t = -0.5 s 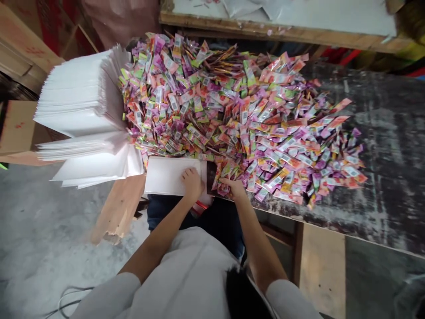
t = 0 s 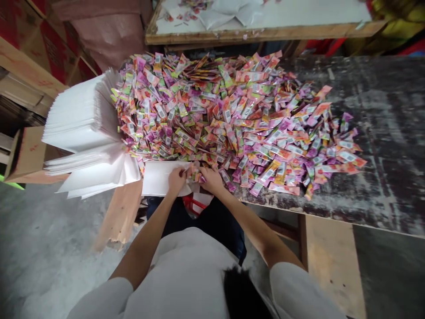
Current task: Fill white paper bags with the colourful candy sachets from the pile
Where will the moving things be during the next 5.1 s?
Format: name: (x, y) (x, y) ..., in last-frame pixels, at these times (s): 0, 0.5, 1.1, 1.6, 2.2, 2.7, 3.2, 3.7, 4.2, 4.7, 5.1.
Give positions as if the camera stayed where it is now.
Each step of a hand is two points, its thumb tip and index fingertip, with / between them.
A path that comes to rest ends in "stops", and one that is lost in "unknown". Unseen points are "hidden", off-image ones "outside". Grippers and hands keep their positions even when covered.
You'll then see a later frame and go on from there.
white paper bag: (165, 178) (157, 183) (161, 170) (155, 168) (155, 163) (155, 168) (155, 171) (156, 173) (173, 163) (200, 147) (198, 135)
bunch of colourful candy sachets: (197, 174) (189, 176) (197, 172) (194, 172) (195, 172) (190, 172) (194, 170) (191, 168) (202, 144) (195, 129) (200, 113)
left hand: (185, 172)/(186, 170) (182, 169)/(183, 172) (190, 171)/(192, 173) (188, 168)/(188, 171) (185, 169)/(185, 167) (183, 165)/(183, 166) (186, 165)/(185, 154) (187, 159)/(187, 157) (202, 132)/(197, 131) (191, 121)/(187, 122) (186, 103)/(183, 105)
right hand: (200, 179)/(197, 169) (191, 178)/(187, 173) (193, 176)/(194, 169) (193, 180)/(192, 172) (210, 176)/(211, 170) (193, 170)/(189, 171) (196, 176)/(208, 166) (196, 165)/(198, 159) (201, 143)/(197, 127) (189, 136)/(195, 109) (223, 95)/(217, 105)

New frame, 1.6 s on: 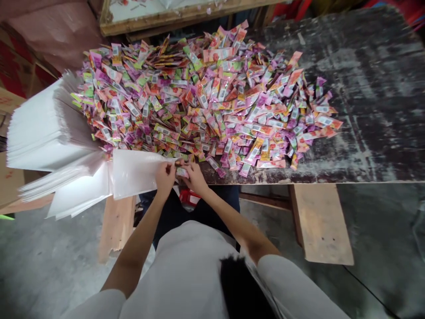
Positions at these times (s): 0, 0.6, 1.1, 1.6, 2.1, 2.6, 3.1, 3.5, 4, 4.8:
white paper bag: (141, 173) (140, 167) (141, 172) (143, 175) (144, 177) (157, 163) (178, 142) (174, 130) (168, 109) (153, 124)
bunch of colourful candy sachets: (181, 168) (183, 167) (177, 169) (181, 166) (178, 165) (174, 140) (168, 125) (170, 108) (169, 97) (155, 101)
left hand: (174, 166)/(175, 168) (172, 167)/(172, 165) (169, 163)/(169, 164) (172, 162)/(170, 152) (172, 156)/(172, 154) (171, 127)/(168, 127) (163, 117)/(158, 119) (152, 99)/(149, 102) (126, 83)/(122, 86) (111, 112)/(112, 116)
right hand: (182, 177)/(179, 168) (198, 169)/(198, 163) (180, 167)/(176, 168) (184, 172)/(195, 159) (181, 160)/(183, 154) (171, 140)/(163, 123) (161, 134)/(162, 104) (188, 84)/(186, 95) (184, 42)/(189, 57) (171, 66)/(180, 74)

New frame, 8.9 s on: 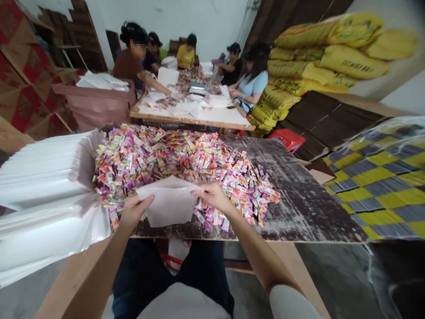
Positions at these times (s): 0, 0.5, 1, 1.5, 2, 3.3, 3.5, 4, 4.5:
white paper bag: (170, 201) (175, 224) (176, 239) (174, 242) (172, 248) hidden hidden hidden hidden
handful of green and pink candy sachets: hidden hidden hidden hidden hidden hidden hidden (159, 205) (159, 218)
left hand: (153, 195)/(154, 195) (168, 209)/(168, 203) (171, 216)/(167, 220) (165, 220)/(164, 218) (170, 226)/(167, 220) (148, 227)/(147, 224) (153, 210)/(150, 207) (161, 210)/(159, 208) (162, 218)/(160, 217)
right hand: (191, 190)/(192, 196) (188, 210)/(187, 206) (198, 217)/(188, 218) (189, 236)/(175, 231) (191, 230)/(187, 218) (251, 296)/(266, 302) (230, 252)/(233, 259) (202, 208)/(198, 207) (202, 204)/(201, 202)

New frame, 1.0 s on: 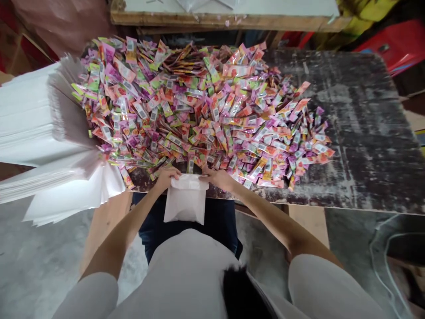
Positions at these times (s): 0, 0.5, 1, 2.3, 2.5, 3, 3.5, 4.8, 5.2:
white paper bag: (187, 198) (185, 201) (182, 207) hidden hidden hidden hidden hidden hidden
bunch of colourful candy sachets: hidden hidden hidden hidden hidden hidden hidden (203, 185) (204, 163)
handful of green and pink candy sachets: hidden hidden hidden hidden hidden (166, 166) (168, 178) (150, 178) (165, 167)
left hand: (180, 177)/(177, 180) (174, 182)/(174, 178) (179, 190)/(177, 182) (156, 188)/(156, 184) (160, 171)/(157, 167) (168, 172)/(167, 168) (172, 178)/(170, 176) (154, 178)/(152, 174) (172, 170)/(166, 170)
right hand: (211, 177)/(200, 178) (201, 195)/(186, 190) (202, 190)/(199, 178) (257, 247)/(272, 254) (243, 212)/(246, 218) (217, 170)/(212, 167) (218, 165)/(217, 161) (199, 186)/(199, 182) (204, 168)/(204, 166)

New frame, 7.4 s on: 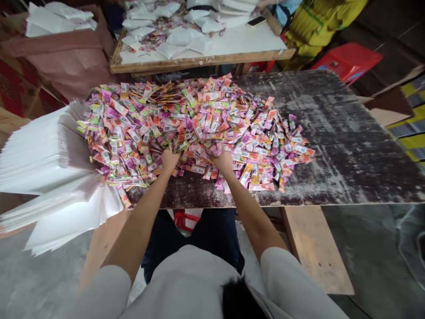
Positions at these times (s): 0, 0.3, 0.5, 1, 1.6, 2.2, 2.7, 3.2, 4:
bunch of colourful candy sachets: (216, 150) (225, 149) (220, 153) (222, 172) (185, 173) (170, 144) (169, 143) (180, 153) (186, 167)
handful of green and pink candy sachets: (171, 147) (162, 151) (173, 152) (168, 186) (145, 159) (124, 157) (132, 154) (132, 151) (141, 162)
left hand: (180, 152)/(175, 150) (171, 151)/(168, 149) (179, 156)/(175, 151) (176, 177)/(171, 177) (152, 160)/(145, 156) (128, 152)/(126, 153) (139, 150)/(134, 149) (144, 148)/(139, 147) (151, 152)/(146, 150)
right hand: (208, 154)/(214, 152) (216, 152)/(219, 151) (213, 154)/(217, 150) (215, 172)/(215, 167) (184, 179)/(184, 174) (164, 150)/(167, 145) (163, 150)/(165, 147) (172, 161)/(174, 159) (178, 172)/(179, 168)

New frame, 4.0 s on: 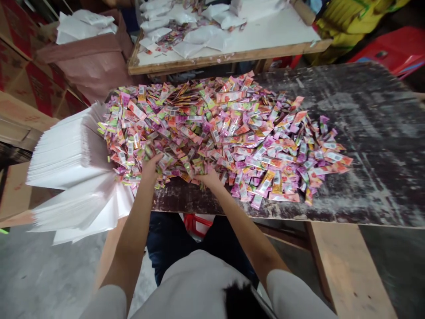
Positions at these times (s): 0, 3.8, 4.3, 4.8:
small stack of white paper bags: (83, 207) (88, 199) (95, 207) (103, 216)
bunch of colourful candy sachets: (201, 169) (92, 169) (92, 194) hidden
left hand: (166, 153)/(160, 151) (86, 212)/(84, 211) unknown
right hand: (192, 175)/(193, 170) (98, 183)/(97, 173) (100, 199)/(99, 189) unknown

